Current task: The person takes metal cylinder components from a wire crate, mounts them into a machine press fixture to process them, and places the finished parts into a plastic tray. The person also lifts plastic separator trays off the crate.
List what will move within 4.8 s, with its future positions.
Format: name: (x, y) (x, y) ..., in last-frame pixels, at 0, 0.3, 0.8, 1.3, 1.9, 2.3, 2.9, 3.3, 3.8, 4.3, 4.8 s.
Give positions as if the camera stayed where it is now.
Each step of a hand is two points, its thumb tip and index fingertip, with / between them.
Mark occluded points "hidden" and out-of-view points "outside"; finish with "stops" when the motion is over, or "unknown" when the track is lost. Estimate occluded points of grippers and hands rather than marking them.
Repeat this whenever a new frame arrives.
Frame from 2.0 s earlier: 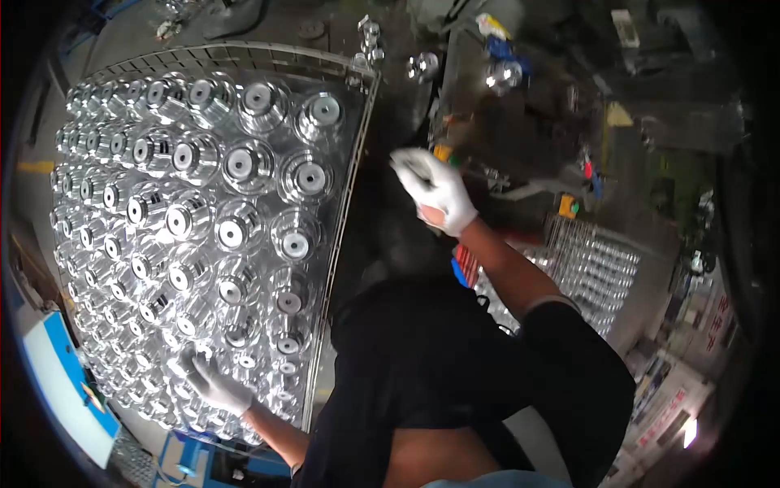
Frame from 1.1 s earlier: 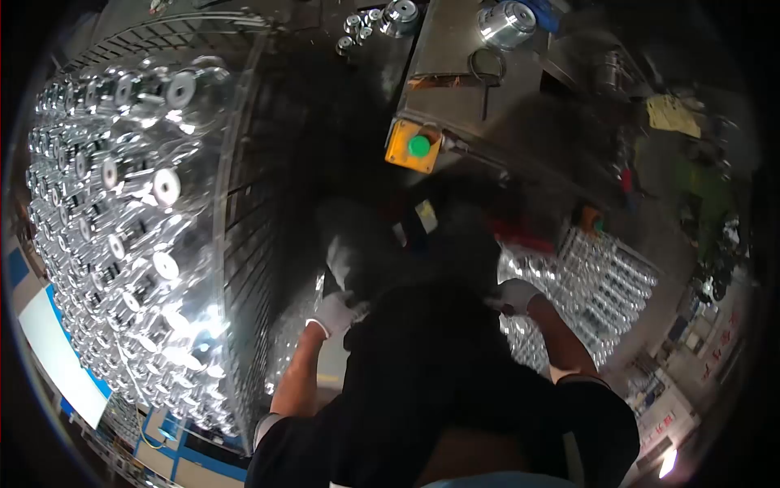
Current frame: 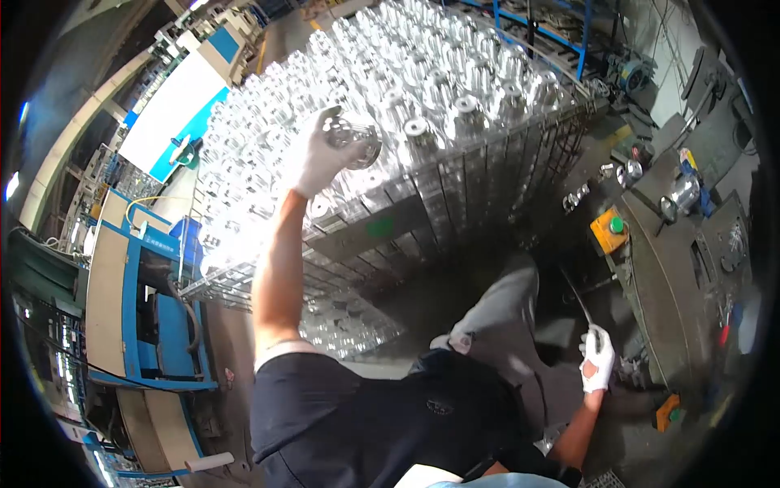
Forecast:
shiny metal cylinder: (352, 142) (539, 226) (683, 298) (727, 253) (727, 248) (733, 247) (731, 252) (731, 252) (731, 252) (732, 250) (670, 338)
shiny metal cylinder: hidden hidden hidden hidden hidden hidden hidden hidden (444, 112) (616, 267) (622, 303)
red-handled toggle clamp: (724, 334) (724, 334) (724, 334) (724, 334) (726, 326) (731, 320) (732, 321) (732, 321) (726, 327) (721, 335) (721, 335)
left hand: (364, 146)/(342, 115) (541, 262)/(529, 197) (693, 293)/(695, 298) (734, 242)/(732, 258) (734, 244)/(729, 257) (728, 258)/(717, 252) (619, 259)/(631, 226) (465, 135)/(461, 101) (451, 122)/(411, 79) (601, 252)/(605, 243) (618, 301)/(625, 291)
right hand: (590, 334)/(591, 327) (575, 307)/(588, 276) (680, 346)/(703, 336) (662, 376)/(673, 368) (738, 322)/(740, 319) unknown

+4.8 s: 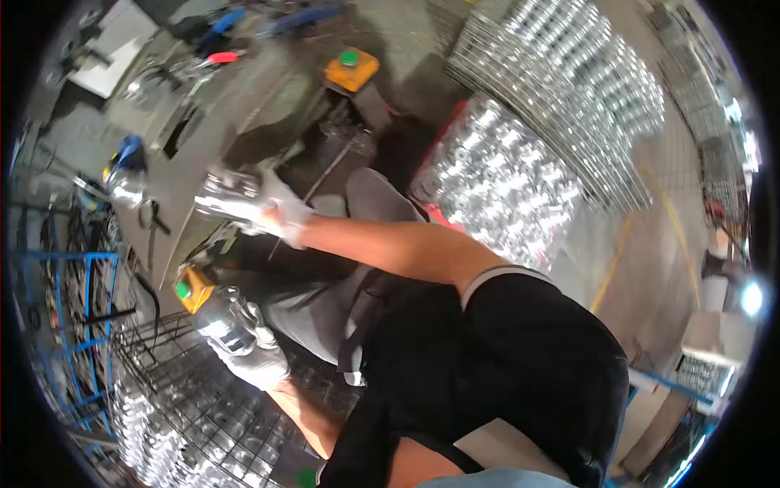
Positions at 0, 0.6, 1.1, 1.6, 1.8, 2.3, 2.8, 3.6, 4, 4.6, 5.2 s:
shiny metal cylinder: (230, 196) (513, 195) (498, 172) hidden hidden hidden hidden hidden hidden hidden hidden
shiny metal cylinder: (227, 321) (290, 217) (197, 189) (145, 94) stops
red-handled toggle clamp: (222, 57) (222, 57) (222, 57) (222, 57) (222, 57) (222, 57) (219, 43) (205, 45) (205, 45) (205, 45) (220, 48)
left hand: (227, 334)/(218, 304) (270, 228)/(274, 200) (172, 219)/(184, 186) (130, 117)/(146, 92) (137, 103)/(153, 94) (133, 103)/(147, 93) (138, 99)/(158, 96) (183, 311)/(162, 307) (205, 306)/(183, 301) outside outside
right hand: (222, 203)/(227, 178) (504, 201)/(515, 183) (506, 192)/(502, 182) (399, 170)/(401, 153) (343, 160)/(344, 139) (232, 88)/(233, 56) (204, 28)/(201, 15) (234, 31)/(231, 20) (341, 93)/(340, 74) (256, 71)/(257, 45) (215, 58)/(218, 48)

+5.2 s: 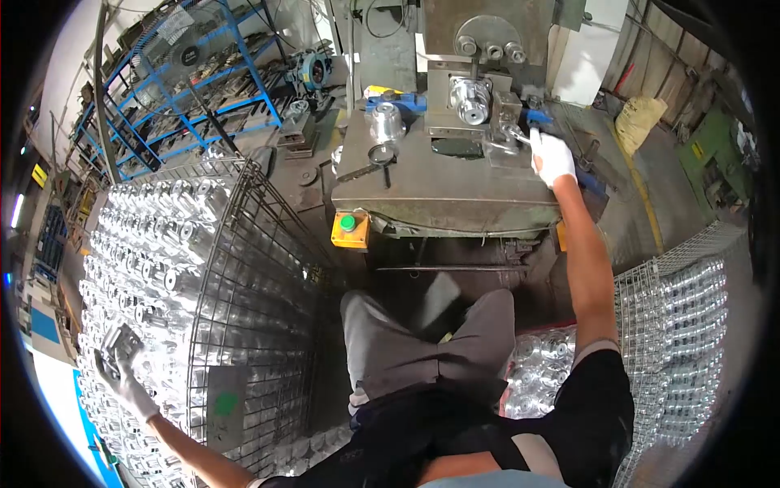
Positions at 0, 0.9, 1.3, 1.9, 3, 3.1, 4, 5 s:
shiny metal cylinder: (470, 100) (469, 231) (581, 436) (554, 415) hidden hidden hidden hidden
shiny metal cylinder: (119, 348) (363, 239) (418, 240) (460, 177) (467, 99) stops
red-handled toggle clamp: (536, 145) (537, 153) (537, 153) (537, 153) (532, 143) (532, 137) (537, 116) (525, 136)
left hand: (114, 356)/(100, 350) (335, 239)/(356, 221) (400, 242)/(413, 218) (463, 181)/(454, 156) (451, 95)/(467, 104) (452, 96)/(468, 106) (366, 247)/(346, 215) (137, 310)/(117, 299)
right hand: (529, 148)/(534, 142) (467, 232)/(476, 217) (570, 431)/(585, 433) (540, 426)/(554, 415) (529, 128)/(536, 118) (532, 121)/(537, 107) (557, 232)/(573, 217) (523, 139)/(523, 127)

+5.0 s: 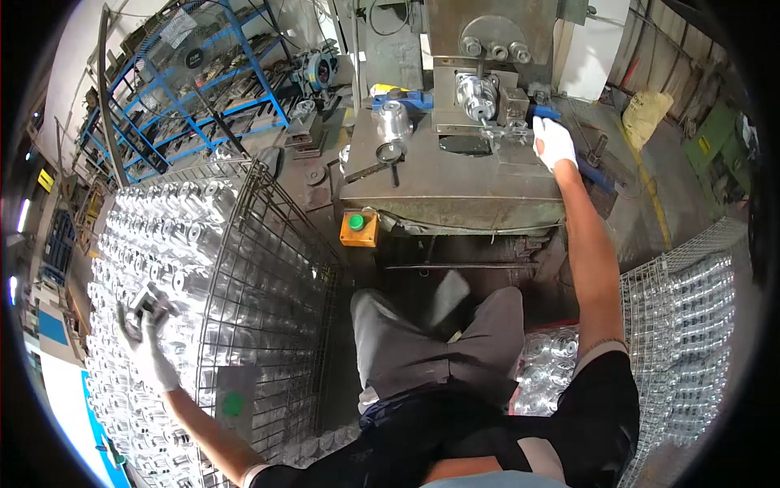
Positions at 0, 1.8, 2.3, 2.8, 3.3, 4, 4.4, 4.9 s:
shiny metal cylinder: (478, 96) (558, 453) (571, 438) hidden hidden hidden hidden hidden
shiny metal cylinder: (149, 305) (479, 267) (467, 194) (476, 104) stops
left hand: (142, 316)/(122, 305) (480, 278)/(477, 245) (452, 194)/(464, 184) (464, 103)/(482, 110) (466, 92)/(473, 102) (399, 225)/(383, 196) (379, 250)/(360, 218) (201, 276)/(174, 252)
right hand: (537, 139)/(537, 128) (547, 453)/(559, 451) (558, 437)/(568, 435) (545, 314)/(555, 299) (537, 141)/(548, 125) (573, 219)/(582, 204) (571, 232)/(587, 215) (546, 216)/(566, 194)

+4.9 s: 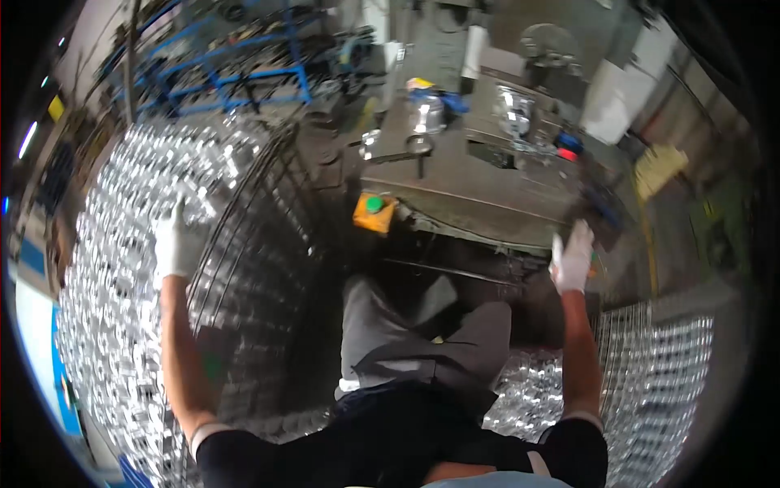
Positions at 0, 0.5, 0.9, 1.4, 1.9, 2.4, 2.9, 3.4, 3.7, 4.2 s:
shiny metal cylinder: (514, 112) (514, 112) (514, 112) (508, 128) (549, 378) (518, 360) (518, 360) (518, 363) stops
shiny metal cylinder: hidden (161, 219) (344, 227) (366, 253) (423, 270) (464, 226) (482, 179) (514, 120) (512, 114) (512, 111)
red-handled toggle clamp: (567, 154) (559, 159) (565, 175) (565, 175) (565, 175) (565, 175) (565, 175) (565, 175) (565, 175) (561, 159)
left hand: (204, 228)/(182, 196) (172, 221)/(135, 202) (337, 234)/(341, 211) (333, 249)/(359, 241) (398, 262)/(421, 255) (445, 226)/(461, 218) (472, 171)/(483, 164) (505, 110)/(514, 120) (502, 105)/(509, 118) (506, 110)/(512, 124)
right hand: (559, 237)/(580, 221) (556, 161)/(559, 146) (499, 186)/(518, 175) (497, 138)/(502, 138) (540, 378)/(560, 373) (521, 364)/(529, 358) (516, 361)/(530, 353) (523, 320)/(537, 310) (546, 252)/(560, 237) (563, 147)/(571, 132)

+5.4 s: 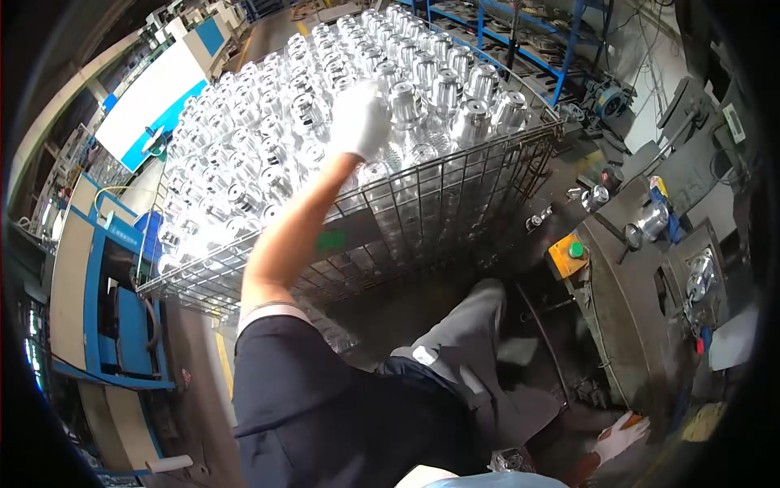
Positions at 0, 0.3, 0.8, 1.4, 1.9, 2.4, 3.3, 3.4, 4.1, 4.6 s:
shiny metal cylinder: (700, 276) (700, 276) (700, 276) (701, 274) (607, 403) (490, 471) hidden hidden (524, 456) (524, 456)
shiny metal cylinder: hidden hidden (400, 111) (565, 303) (588, 316) (601, 374) (702, 283) stops
red-handled toggle clamp: (700, 345) (700, 345) (689, 357) (689, 358) (689, 358) (689, 358) (689, 358) (689, 358) (692, 343) (696, 345)
left hand: (392, 109)/(385, 95) (311, 105)/(296, 90) (390, 107)/(385, 89) (550, 281)/(561, 284) (575, 290)/(582, 297) (591, 371)/(598, 361) (702, 277)/(694, 284) (701, 278)/(692, 281) (706, 271)/(698, 281) (582, 287)/(597, 254)
right hand: (632, 412)/(649, 415) (673, 368)/(689, 366) (688, 354)/(688, 357) (699, 273)/(698, 281) (608, 413)/(612, 406) (492, 467)/(496, 477) (560, 435)/(566, 434) (571, 429)/(578, 429) (702, 333)/(715, 326) (632, 421)/(644, 425)

